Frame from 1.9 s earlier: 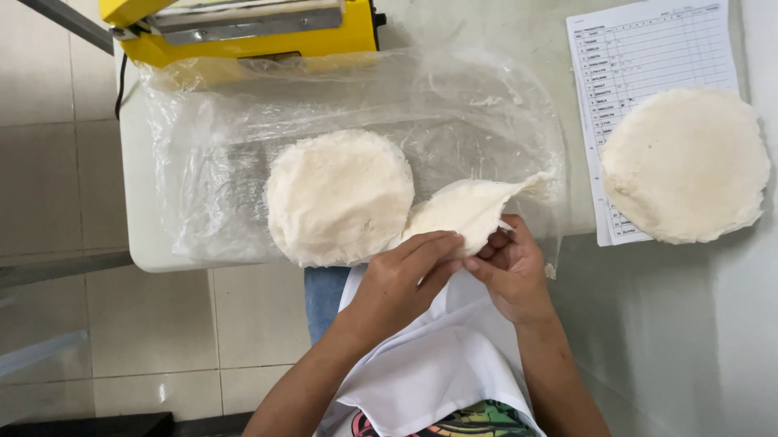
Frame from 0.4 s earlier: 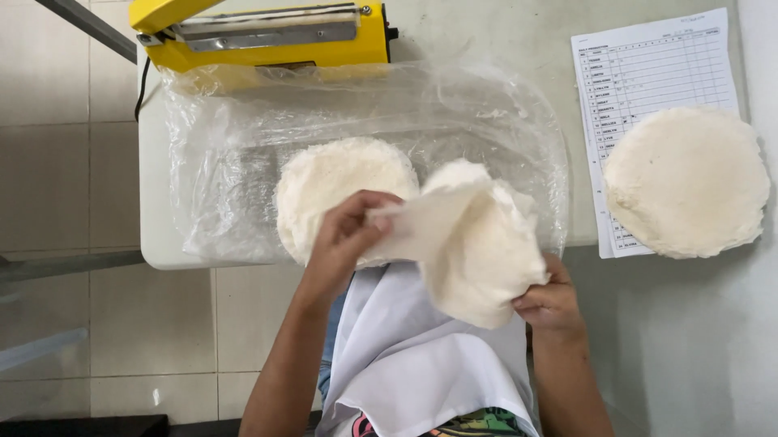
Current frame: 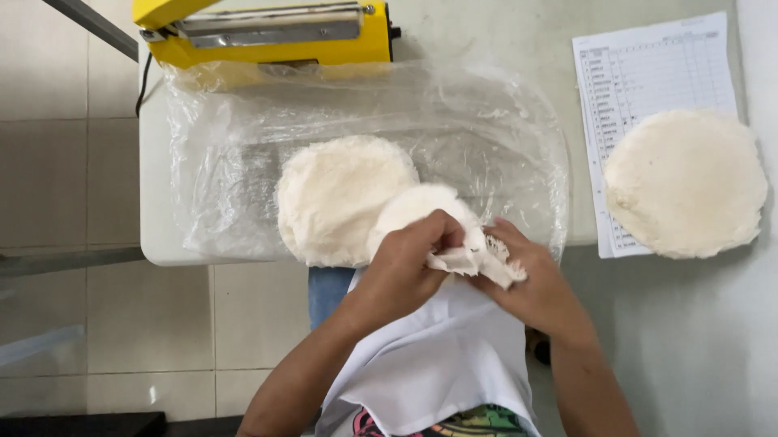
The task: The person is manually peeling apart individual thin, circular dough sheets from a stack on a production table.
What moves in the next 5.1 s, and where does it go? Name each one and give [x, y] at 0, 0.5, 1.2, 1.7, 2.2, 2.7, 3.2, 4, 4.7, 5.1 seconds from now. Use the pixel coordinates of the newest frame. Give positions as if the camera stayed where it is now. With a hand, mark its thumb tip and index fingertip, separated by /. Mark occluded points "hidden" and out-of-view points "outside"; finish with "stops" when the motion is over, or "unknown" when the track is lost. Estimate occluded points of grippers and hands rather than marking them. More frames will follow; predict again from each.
thin bunch of dough sheets: [438, 228] [488, 288] [483, 196] [486, 196] [507, 229] [491, 228] [475, 233] [476, 248] [572, 230] [747, 237]
thin round dough sheet: hidden hidden hidden hidden hidden hidden hidden hidden [386, 190] [408, 192]
left hand: [457, 262]/[450, 250] [433, 260]/[404, 228] [332, 233]/[327, 239] [321, 202]/[301, 172] [476, 269]/[484, 252] [470, 262]/[471, 262] [476, 260]/[458, 242] [454, 235]/[461, 231] [301, 174]/[293, 215] [410, 173]/[409, 194]
right hand: [463, 293]/[471, 258] [528, 276]/[534, 272] [543, 207]/[533, 204] [511, 238]/[508, 246] [523, 251]/[504, 239] [496, 258]/[498, 231] [471, 279]/[480, 247] [510, 242]/[490, 266] [685, 257]/[651, 281] outside

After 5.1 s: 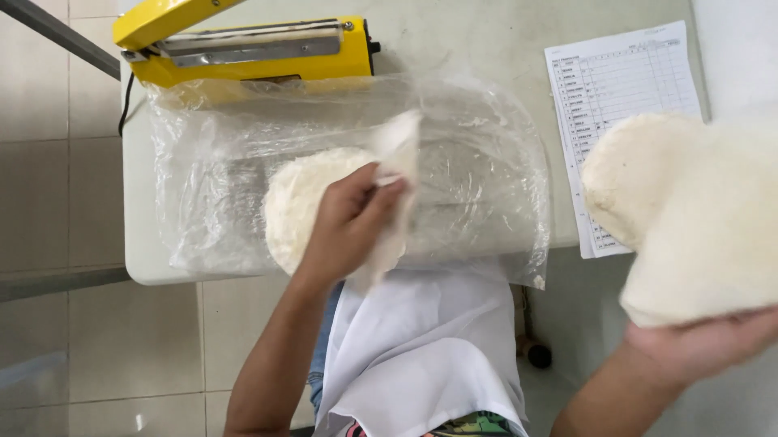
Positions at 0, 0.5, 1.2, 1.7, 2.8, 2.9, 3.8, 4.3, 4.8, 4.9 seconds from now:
thin bunch of dough sheets: [711, 231] [554, 218] [466, 237] [453, 240] [448, 231] [457, 227] [475, 216] [434, 220] stops
thin round dough sheet: [391, 200] [464, 188] stops
left hand: [392, 182]/[392, 202] [463, 225]/[464, 192] [431, 228]/[433, 230] [434, 237]/[439, 233] [358, 208]/[364, 188] [325, 197]/[329, 182] [287, 201]/[288, 181] [430, 242]/[431, 242] [411, 236]/[410, 239] [424, 240]/[408, 245]
right hand: outside [630, 204]/[603, 181] [467, 255]/[483, 229] [483, 250]/[480, 247] [499, 244]/[495, 230] [508, 242]/[504, 226] [542, 192]/[525, 200] [449, 255]/[459, 244] [442, 250]/[438, 239] [438, 259]/[437, 251]

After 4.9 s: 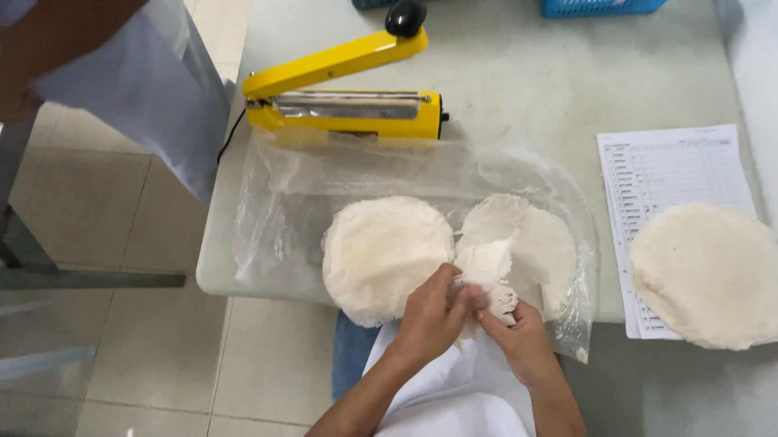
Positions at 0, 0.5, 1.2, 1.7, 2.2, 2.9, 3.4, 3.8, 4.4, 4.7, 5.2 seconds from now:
thin bunch of dough sheets: [486, 274] [492, 266] [484, 290] [479, 292] [461, 267] [493, 293] [486, 291] [485, 274] [484, 283] [505, 317] [565, 305]
left hand: [473, 291]/[457, 294] [482, 290]/[477, 292] [471, 278]/[469, 259] [467, 276]/[465, 249] [453, 278]/[469, 275] [459, 289]/[477, 284] [481, 295]/[474, 271] [460, 292]/[464, 287] [468, 296]/[466, 279] [456, 282]/[448, 288] [330, 248]/[316, 274]
right hand: [481, 313]/[480, 305] [499, 293]/[500, 289] [513, 288]/[512, 302] [489, 295]/[488, 294] [482, 290]/[482, 285] [504, 304]/[510, 336] [504, 296]/[498, 317] [520, 294]/[520, 303] [510, 301]/[512, 306] [561, 306]/[539, 327] [639, 293]/[620, 304]

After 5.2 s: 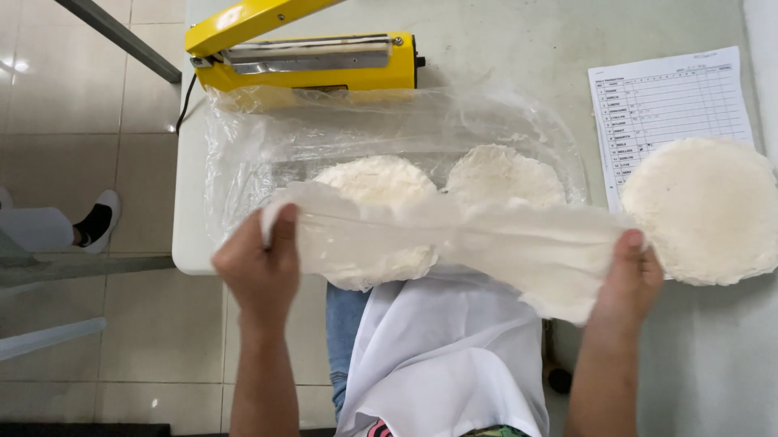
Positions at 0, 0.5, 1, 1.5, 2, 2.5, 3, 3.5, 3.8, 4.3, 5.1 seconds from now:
thin bunch of dough sheets: [553, 255] [574, 279] [470, 226] [472, 243] [475, 258] [490, 243] [542, 250] [608, 243] [508, 220] hidden hidden
thin round dough sheet: [506, 188] [506, 188] [506, 188] [506, 188] [506, 188] [506, 188] [506, 188] [506, 188] [506, 188] [506, 188] [482, 223]
left hand: [298, 216]/[288, 245] [333, 176]/[324, 214] [451, 263]/[454, 238] [441, 258]/[452, 252] [447, 255]/[447, 242] [420, 249]/[426, 220] [323, 207]/[318, 216] [377, 186]/[373, 212] [328, 189]/[317, 178] [341, 199]/[301, 172] [457, 235]/[444, 241]
right hand: [631, 235]/[611, 247] [667, 238]/[642, 203] [489, 240]/[473, 238] [475, 259]/[474, 250] [479, 261]/[480, 244] [546, 239]/[535, 239] [629, 225]/[627, 262] [663, 219]/[644, 230] [531, 215]/[517, 230] [460, 217]/[467, 211] [488, 236]/[486, 237]

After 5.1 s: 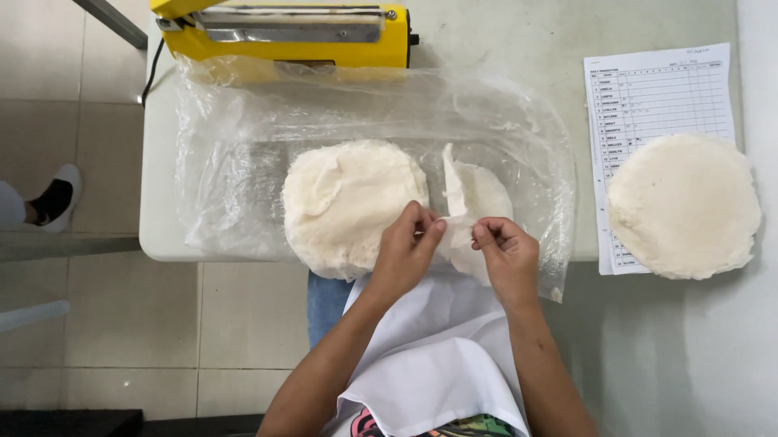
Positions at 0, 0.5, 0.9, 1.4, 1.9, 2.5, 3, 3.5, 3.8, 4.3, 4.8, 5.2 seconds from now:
thick stack of dough sheets: [355, 208] [355, 208] [355, 208] [355, 208] [355, 208] [355, 208] [355, 208] [358, 206] [360, 202] [366, 207] [364, 206] outside
thin round dough sheet: [472, 212] [465, 234] [458, 253] [454, 269] [468, 236] [559, 251] [455, 215] hidden hidden hidden hidden hidden
left hand: [446, 224]/[433, 231] [453, 247]/[462, 235] [423, 230]/[434, 218] [448, 229]/[441, 222] [375, 199]/[380, 202] [322, 184]/[325, 192] [307, 188]/[283, 174] [320, 201]/[278, 175] [335, 196]/[287, 185] [345, 193]/[313, 180] [330, 208]/[324, 178] outside
right hand: [478, 226]/[475, 227] [459, 245]/[478, 256] [471, 245]/[475, 253] [472, 234]/[459, 242] [531, 225]/[520, 244] [605, 219]/[594, 252] [481, 209]/[468, 222] [429, 183]/[437, 172] [524, 200]/[551, 184] [519, 201]/[551, 190] [528, 195]/[539, 194] [536, 201]/[539, 194]

